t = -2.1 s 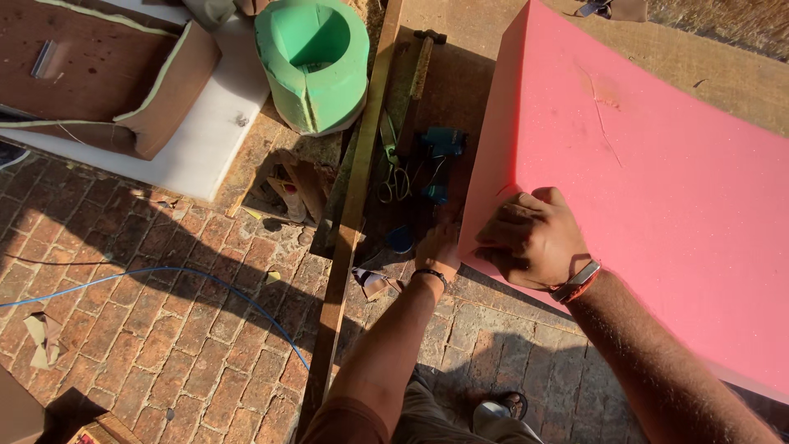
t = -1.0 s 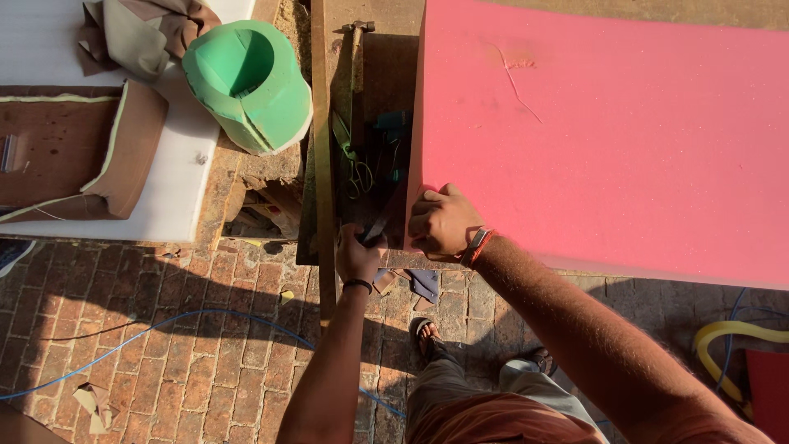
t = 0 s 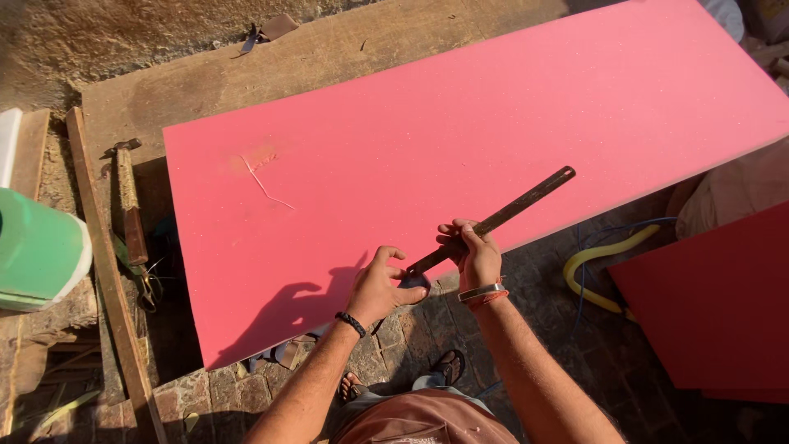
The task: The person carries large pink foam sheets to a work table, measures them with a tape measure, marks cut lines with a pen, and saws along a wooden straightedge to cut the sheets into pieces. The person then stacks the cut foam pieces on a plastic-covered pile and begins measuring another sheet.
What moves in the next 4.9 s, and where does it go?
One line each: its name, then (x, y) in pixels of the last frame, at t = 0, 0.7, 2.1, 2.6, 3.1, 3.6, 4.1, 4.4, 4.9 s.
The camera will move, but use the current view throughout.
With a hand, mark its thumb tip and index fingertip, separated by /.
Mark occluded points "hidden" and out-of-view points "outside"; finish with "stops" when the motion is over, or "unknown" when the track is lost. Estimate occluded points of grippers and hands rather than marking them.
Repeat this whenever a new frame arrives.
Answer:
hacksaw blade: (489, 223) (533, 201) (741, 91) (671, 140) (585, 221) (553, 231) (548, 228) (548, 231) (548, 240)
blue tape measure: (414, 286) hidden (423, 211) (463, 190) (494, 180) (495, 177) stops
left hand: (417, 290)/(398, 258) (511, 203)/(510, 194) (427, 216)/(417, 216) (460, 194)/(456, 193) (492, 180)/(488, 180) (493, 179)/(489, 181) stops
right hand: (463, 228)/(452, 226) (512, 213)/(510, 225) (726, 102)/(728, 110) (668, 141)/(667, 142) (576, 210)/(573, 194) (543, 220)/(536, 198) stops

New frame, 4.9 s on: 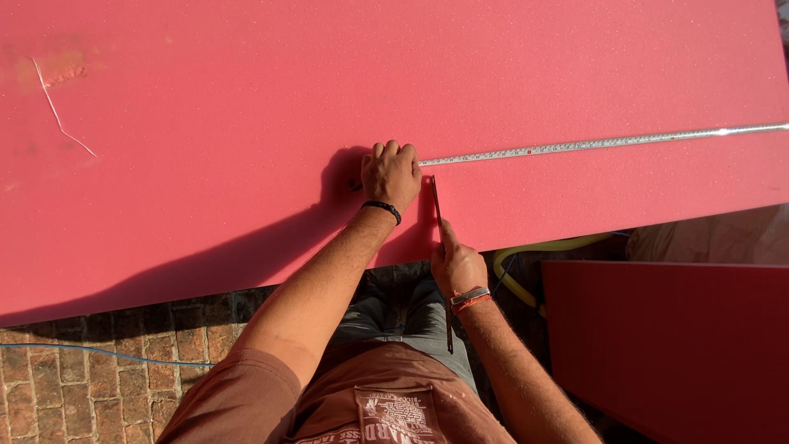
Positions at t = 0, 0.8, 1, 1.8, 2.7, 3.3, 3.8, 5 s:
hacksaw blade: (443, 263) (458, 265) (470, 259) (452, 174) (435, 132) (434, 135) (433, 139) (449, 160)
blue tape measure: (412, 165) (417, 162) (425, 131) (380, 33) (390, 36) (392, 39) (394, 41) (392, 31)
left hand: (415, 164)/(409, 164) (416, 162)/(418, 165) (424, 133)/(427, 134) (378, 46)/(378, 48) (395, 44)/(388, 46) (399, 51)/(393, 46) (400, 52)/(394, 45) (397, 35)/(395, 40)
right hand: (440, 239)/(444, 210) (453, 250)/(459, 220) (463, 238)/(471, 210) (440, 158)/(446, 135) (427, 105)/(431, 70) (429, 109)/(428, 81) (431, 108)/(428, 83) (436, 128)/(436, 103)

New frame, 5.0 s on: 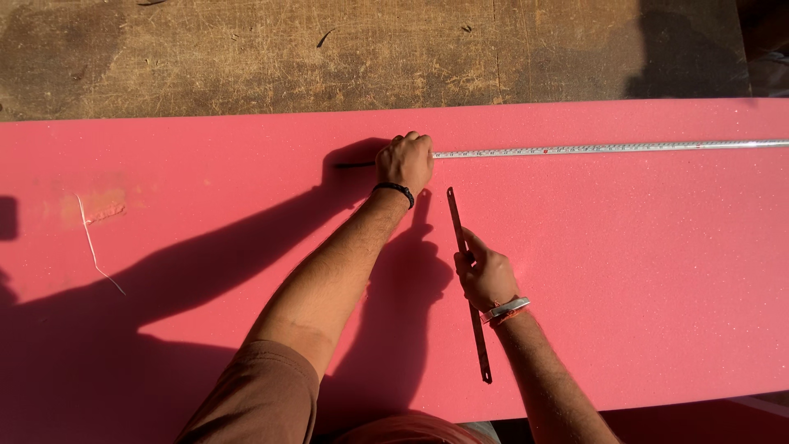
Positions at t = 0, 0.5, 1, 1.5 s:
hacksaw blade: (470, 284) (462, 224) (360, 231) (257, 290)
blue tape measure: (423, 155) (300, 196) (239, 229) (173, 263)
left hand: (428, 149)/(426, 153) (308, 189)/(311, 191) (208, 244)/(190, 227) (145, 314)/(122, 290)
right hand: (459, 250)/(462, 222) (455, 213)/(459, 211) (337, 235)/(341, 220) (241, 293)/(238, 273)

